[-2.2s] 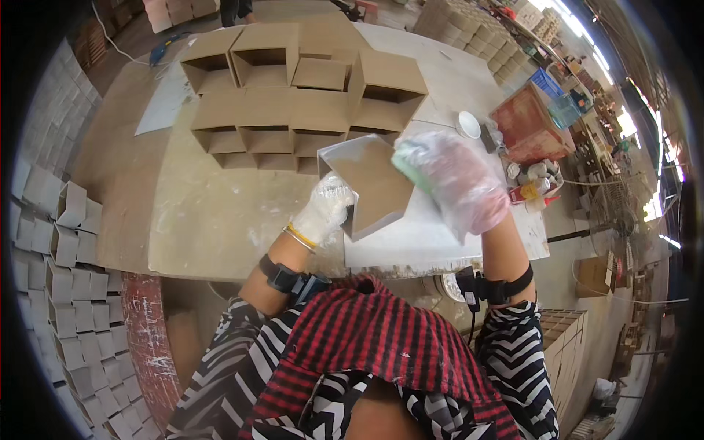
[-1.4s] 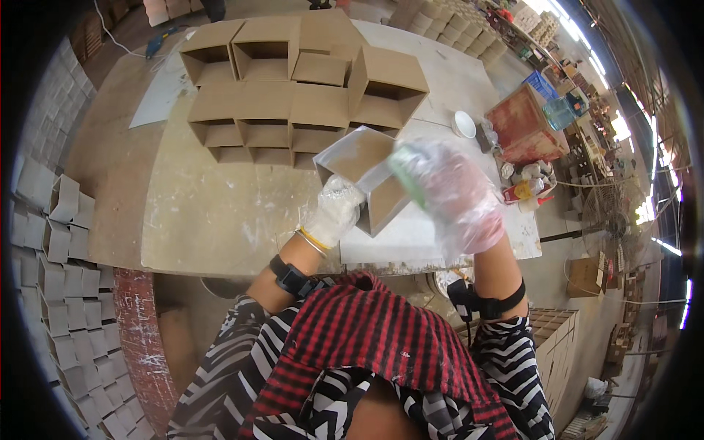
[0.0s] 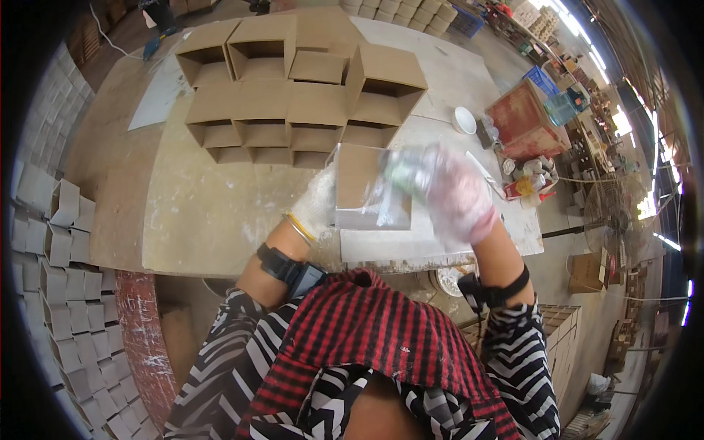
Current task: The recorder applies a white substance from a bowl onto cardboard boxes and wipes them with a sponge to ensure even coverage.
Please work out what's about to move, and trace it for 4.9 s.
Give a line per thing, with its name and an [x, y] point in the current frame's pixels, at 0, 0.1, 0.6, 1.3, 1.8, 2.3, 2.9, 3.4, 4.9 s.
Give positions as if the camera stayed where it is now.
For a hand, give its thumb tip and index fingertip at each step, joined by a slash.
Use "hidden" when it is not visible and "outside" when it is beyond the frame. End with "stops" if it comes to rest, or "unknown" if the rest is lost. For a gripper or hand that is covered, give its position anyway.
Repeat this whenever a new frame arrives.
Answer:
white-coated cardboard box: [372, 187] [378, 187] [364, 191] [368, 200] [359, 189] [365, 184] [376, 207] [377, 202] [367, 185]
green sponge: [400, 173] [408, 157] [381, 190] [378, 184] [384, 198] [362, 204] [376, 157] [399, 147] [342, 208]
left hand: [342, 152]/[371, 158] [343, 155]/[369, 161] [338, 150]/[369, 155] [338, 151]/[365, 162] [321, 148]/[352, 155] [346, 163]/[369, 168] [368, 185]/[375, 173] [349, 164]/[368, 175] [340, 162]/[366, 171]
right hand: [407, 184]/[391, 165] [413, 164]/[409, 147] [394, 202]/[374, 184] [376, 198]/[364, 181] [390, 219]/[378, 206] [375, 225]/[356, 209] [377, 175]/[358, 153] [395, 164]/[387, 142] [355, 232]/[335, 221]

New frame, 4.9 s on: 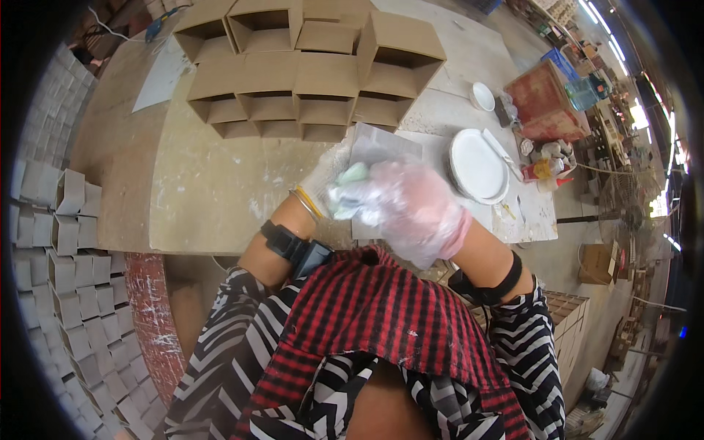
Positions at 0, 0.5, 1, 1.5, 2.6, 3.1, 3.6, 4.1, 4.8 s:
white-coated cardboard box: [380, 159] [369, 169] [378, 180] [388, 197] [384, 191] [382, 191] [378, 180] [377, 178] [371, 177]
green sponge: [352, 185] [379, 181] [403, 156] [412, 124] [397, 191] [389, 170] [371, 181] [410, 156] [415, 154]
left hand: [351, 135]/[379, 145] [360, 147]/[372, 136] [355, 133]/[379, 145] [367, 187]/[378, 160] [370, 157]/[390, 161] [373, 157]/[391, 163] [368, 158]/[385, 158] [346, 151]/[366, 158] [340, 152]/[362, 154]
right hand: [366, 211]/[345, 199] [392, 192]/[377, 179] [407, 169]/[394, 154] [405, 143]/[393, 117] [396, 187]/[390, 174] [392, 198]/[371, 187] [391, 189]/[371, 172] [413, 170]/[405, 150] [423, 177]/[408, 161]

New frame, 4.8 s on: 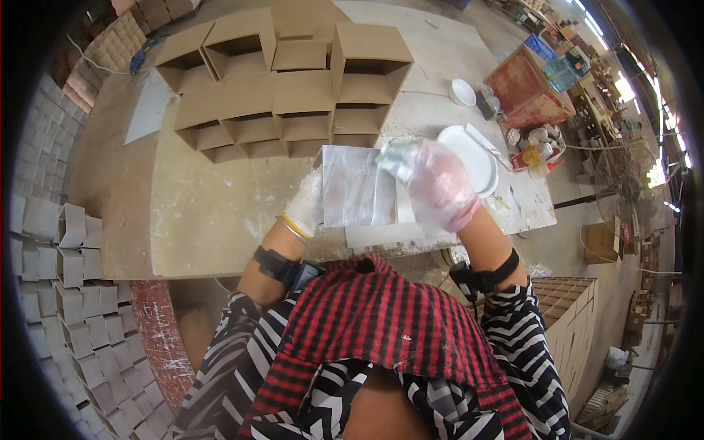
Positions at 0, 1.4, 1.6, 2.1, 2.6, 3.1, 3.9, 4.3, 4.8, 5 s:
white-coated cardboard box: [357, 186] [363, 179] [359, 194] [354, 190] [352, 191] [363, 188] [371, 195] [348, 194] [241, 198] [221, 228]
green sponge: [394, 158] [338, 215] [335, 198] [345, 223] [348, 220] [331, 223] [427, 154] [429, 158] [413, 169] [383, 172]
left hand: [325, 165]/[346, 165] [348, 166]/[374, 170] [351, 173]/[373, 176] [350, 186]/[365, 173] [334, 170]/[357, 171] [338, 178]/[357, 181] [344, 180]/[359, 169] [335, 189]/[347, 173] [289, 217]/[286, 186] [250, 223]/[248, 203]
right hand: [405, 180]/[388, 166] [351, 225]/[329, 211] [355, 217]/[330, 203] [367, 240]/[344, 221] [364, 230]/[343, 219] [352, 234]/[332, 221] [436, 133]/[418, 123] [421, 159]/[423, 125] [410, 156]/[401, 140] [378, 165]/[367, 153]

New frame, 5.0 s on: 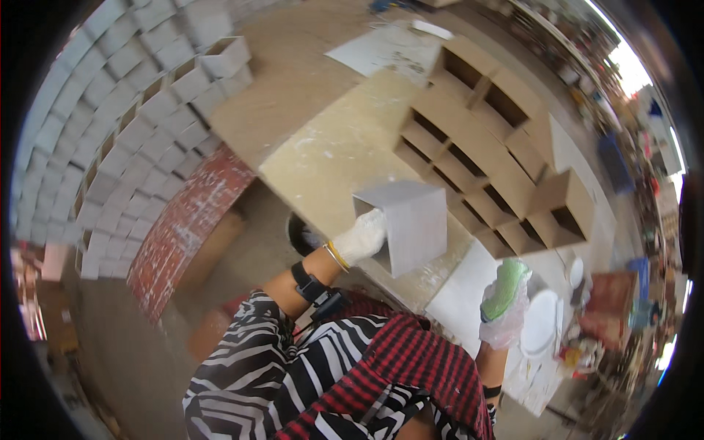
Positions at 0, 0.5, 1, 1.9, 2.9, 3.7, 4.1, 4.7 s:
white-coated cardboard box: [405, 224] [239, 219] [208, 199] [210, 186] stops
green sponge: [505, 288] [453, 276] [420, 262] [449, 300] [530, 339] [534, 368] [534, 365] [545, 344]
left hand: [395, 229]/[404, 213] [223, 205]/[236, 196] [205, 180]/[211, 192] [379, 127]/[394, 116] [554, 213]/[562, 185] [526, 146]/[521, 136] [539, 149]/[535, 139] [590, 215]/[579, 208]
right hand: [507, 281]/[507, 266] [448, 282]/[456, 253] [412, 263]/[417, 246] [473, 297]/[463, 285] [533, 332]/[532, 333] [539, 363]/[539, 362] [541, 358]/[539, 357] [550, 339]/[551, 335]

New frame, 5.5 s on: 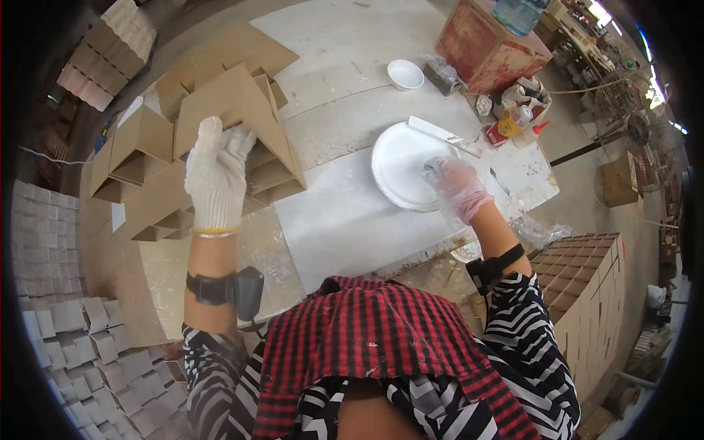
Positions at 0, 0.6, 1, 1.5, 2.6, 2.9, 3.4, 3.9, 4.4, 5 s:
green sponge: [436, 172] [438, 183] [454, 180] [451, 184] [342, 231] [312, 249] [279, 249] [310, 250] [277, 242] [337, 269]
brown cardboard box: [233, 121] [278, 236] [304, 234] [309, 241] [319, 233] [303, 256] [307, 255] [316, 248] [311, 246] [318, 244]
left hand: [211, 124]/[221, 116] [278, 254]/[287, 244] [298, 251]/[304, 240] [287, 263]/[295, 253] [295, 228]/[308, 216] [263, 256]/[272, 242] [276, 251]/[284, 241] [279, 248]/[286, 236] stops
right hand: [430, 174]/[434, 170] [432, 180]/[432, 175] [453, 175]/[449, 158] [448, 172]/[449, 162] [335, 222]/[329, 216] [310, 248]/[309, 246] [281, 264]/[274, 249] [309, 262]/[311, 255] [279, 252]/[272, 243] [335, 273]/[320, 265]

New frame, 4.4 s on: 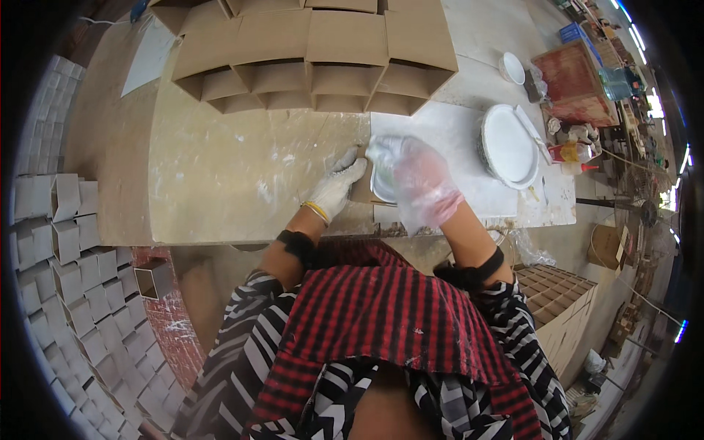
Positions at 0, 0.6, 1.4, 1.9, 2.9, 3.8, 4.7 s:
green sponge: [381, 153] [439, 205] [430, 193] [401, 174] [435, 186] [395, 213] [434, 176]
right hand: [380, 164]/[370, 152] [435, 207]/[420, 194] [425, 200]/[422, 184] [395, 186]/[390, 167] [433, 191]/[424, 172] [392, 202]/[399, 196] [426, 177]/[423, 161]

